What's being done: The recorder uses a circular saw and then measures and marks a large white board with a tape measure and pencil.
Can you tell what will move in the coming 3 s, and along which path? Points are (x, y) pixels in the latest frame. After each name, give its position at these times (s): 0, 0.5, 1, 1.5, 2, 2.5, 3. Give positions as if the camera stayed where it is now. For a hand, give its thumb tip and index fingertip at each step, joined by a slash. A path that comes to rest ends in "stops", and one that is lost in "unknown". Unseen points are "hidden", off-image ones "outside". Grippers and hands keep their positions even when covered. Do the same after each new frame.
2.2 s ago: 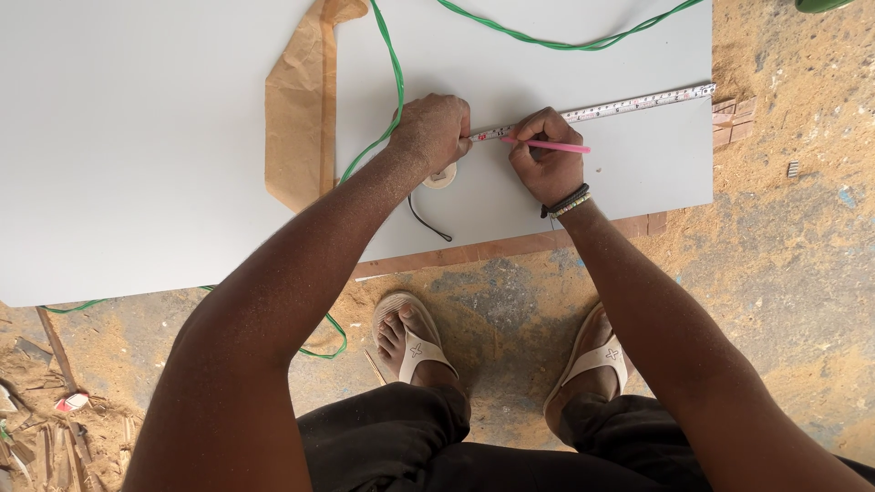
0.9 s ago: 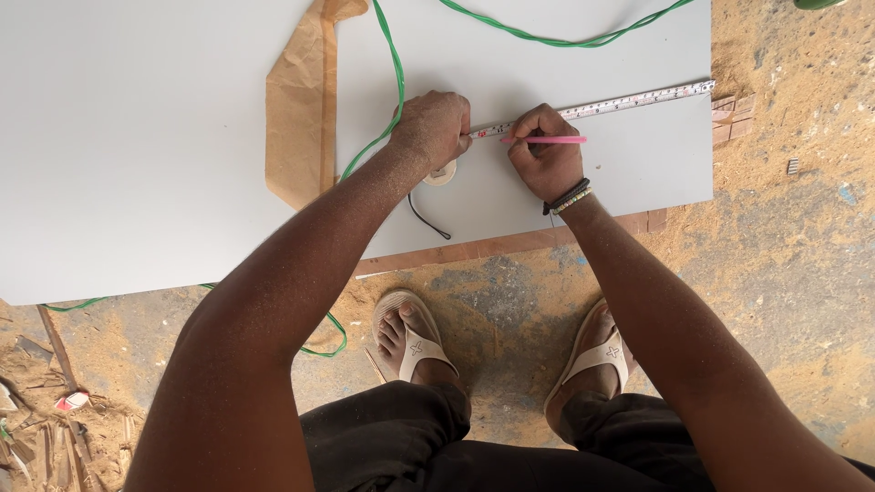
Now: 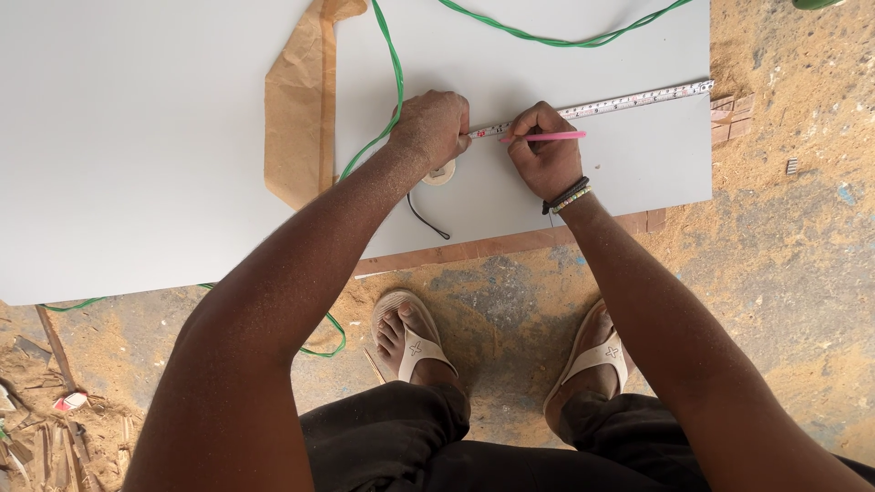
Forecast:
tape measure: (439, 172) (438, 173) (441, 171) (445, 161) (508, 138) (518, 125) (476, 10)
pink pencil: (545, 137) (545, 137) (603, 147) (593, 150) (525, 173) (552, 167) (508, 49)
left hand: (464, 146)/(455, 139) (464, 147)/(456, 140) (464, 147)/(457, 141) (470, 143)/(458, 138) (478, 147)/(466, 115) (453, 38)/outside (439, 30)/outside
right hand: (517, 132)/(521, 130) (517, 133)/(520, 130) (589, 107)/(580, 92) (593, 116)/(589, 114) (501, 150)/(504, 110) (514, 143)/(498, 110) (476, 28)/(440, 1)

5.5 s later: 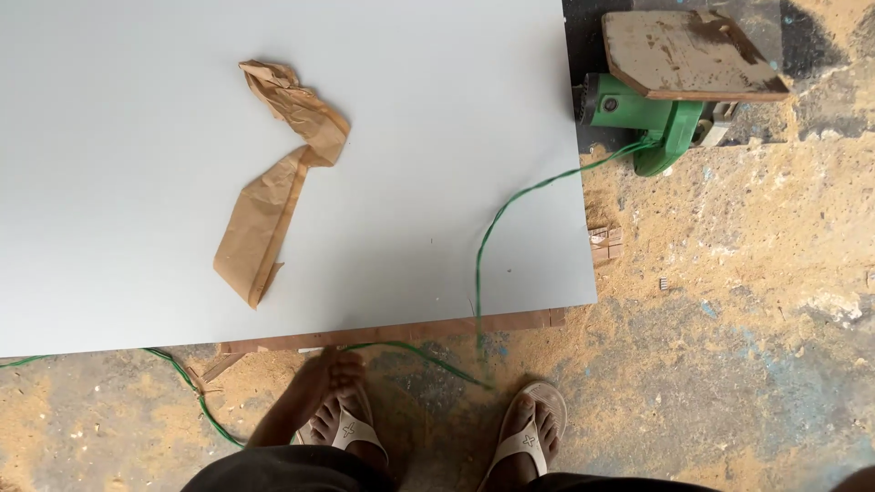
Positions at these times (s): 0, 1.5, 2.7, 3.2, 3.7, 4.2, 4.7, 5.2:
green twisted power cord: (479, 301) (474, 258) stops
large white laminate sheet: (280, 137) (246, 113) (248, 86) (243, 139) (267, 160) (255, 135) (237, 118) (246, 114)
left hand: (334, 346)/(355, 371) (253, 352)/(266, 358) (262, 339)/(268, 361) (262, 340)/(266, 366) (263, 337)/(265, 366) (280, 338)/(287, 373) (402, 321)/(403, 252) (388, 325)/(411, 246)

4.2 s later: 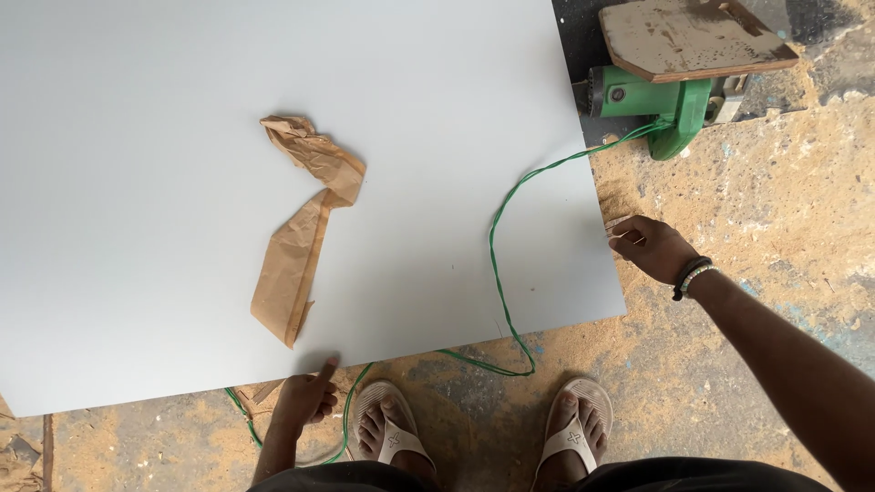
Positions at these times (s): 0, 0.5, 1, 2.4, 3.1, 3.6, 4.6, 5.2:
large white laminate sheet: (280, 164) (263, 151) (271, 146) (262, 114) (259, 113) (258, 133) (257, 118) (258, 119)
left hand: (319, 352)/(328, 386) (433, 323)/(427, 258) (420, 330)/(434, 252) (422, 325)/(433, 243) stops
right hand: (614, 243)/(621, 233) (570, 226)/(572, 226) (584, 250)/(610, 239) (577, 275)/(565, 204) (570, 276)/(565, 205) (588, 246)/(585, 208) (586, 270)/(592, 217) (587, 269)/(595, 219)

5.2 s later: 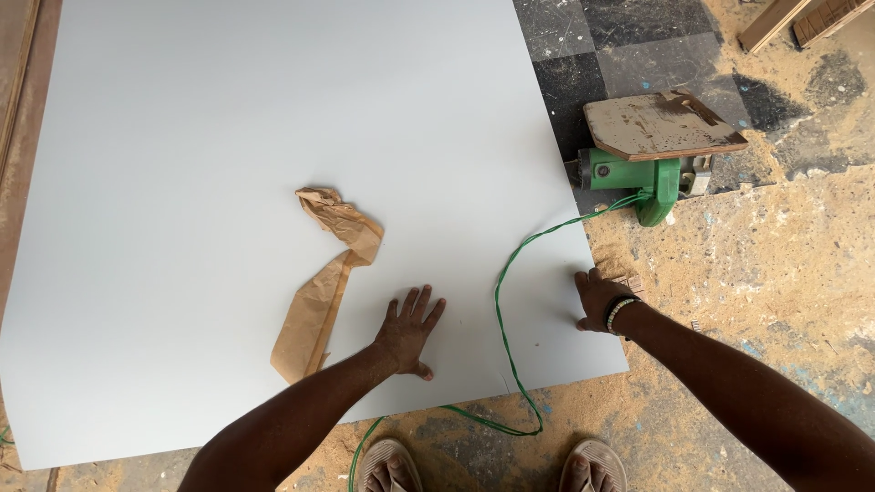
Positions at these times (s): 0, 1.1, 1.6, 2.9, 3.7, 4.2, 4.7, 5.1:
brown paper strip: (335, 269) (335, 269) (335, 269) (335, 269) (412, 281) (479, 333) (472, 343) (482, 329)
left hand: (427, 381)/(439, 301) (428, 380)/(439, 300) (429, 380)/(439, 300) (429, 379)/(440, 299) (408, 316)/(411, 302) (494, 318)/(477, 284) (469, 323)/(474, 319) (477, 320)/(478, 301)
right hand: (583, 328)/(588, 281) (583, 328)/(587, 279) (584, 328)/(588, 279) (584, 328)/(588, 278) (575, 316)/(583, 268) (489, 329)/(476, 305) (497, 320)/(495, 327) (476, 344)/(486, 306)

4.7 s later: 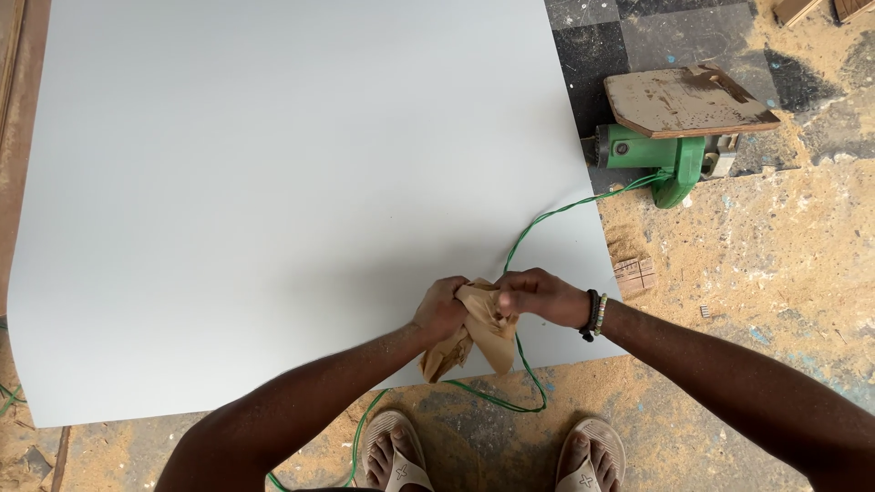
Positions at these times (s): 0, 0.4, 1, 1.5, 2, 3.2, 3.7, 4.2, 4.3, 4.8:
brown paper strip: (479, 325) (490, 311) (479, 317) (482, 347) (501, 318) (475, 325) (499, 298) (506, 345) (502, 354) (486, 323)
left hand: (476, 304)/(480, 300) (484, 301)/(485, 283) (507, 300)/(511, 302) (496, 308)/(499, 313) (506, 300)/(522, 324) (495, 344)/(494, 337) (514, 316)/(513, 316) (506, 310)/(508, 330) (509, 322)/(507, 332) (480, 304)/(490, 306)
right hand: (505, 302)/(502, 309) (483, 326)/(494, 288) (494, 323)/(481, 293) (477, 375)/(460, 297) (498, 311)/(481, 297) (492, 366)/(467, 296) (504, 312)/(498, 288) (510, 334)/(503, 336) (503, 341)/(498, 343) (502, 331)/(480, 299)

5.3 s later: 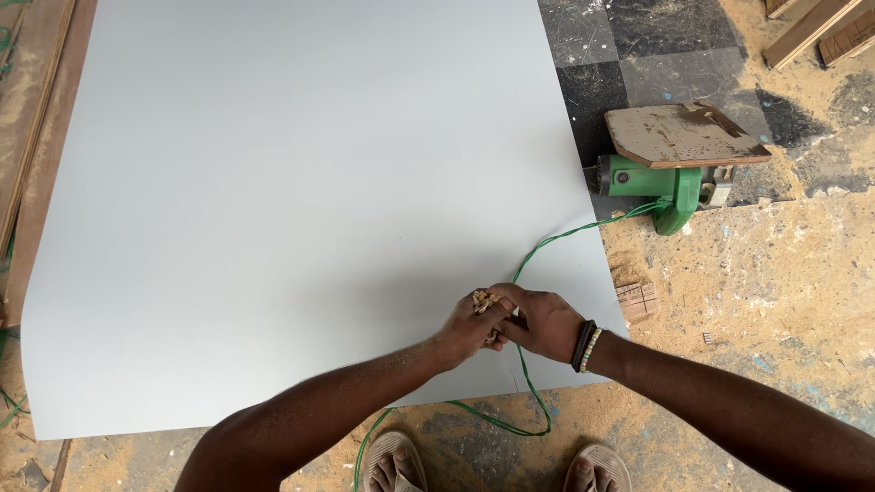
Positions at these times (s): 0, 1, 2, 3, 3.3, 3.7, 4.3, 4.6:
brown paper strip: (488, 307) hidden (497, 355) hidden hidden hidden hidden hidden
green twisted power cord: (517, 276) (517, 276) (517, 276) (517, 276) (517, 276) (517, 276) (527, 340) (500, 334)
left hand: (509, 301)/(507, 308) (494, 320)/(498, 341) (497, 318)/(525, 375) (473, 313)/(485, 350) (456, 329)/(455, 356) (518, 348)/(496, 338) (521, 365)/(502, 342) (501, 376)/(505, 366)
right hand: (501, 324)/(495, 287) (491, 379)/(478, 308) (494, 370)/(503, 363) (616, 308)/(639, 323) (781, 337)/(806, 345) (575, 313)/(587, 314) (525, 389)/(509, 356) (513, 358)/(498, 346)

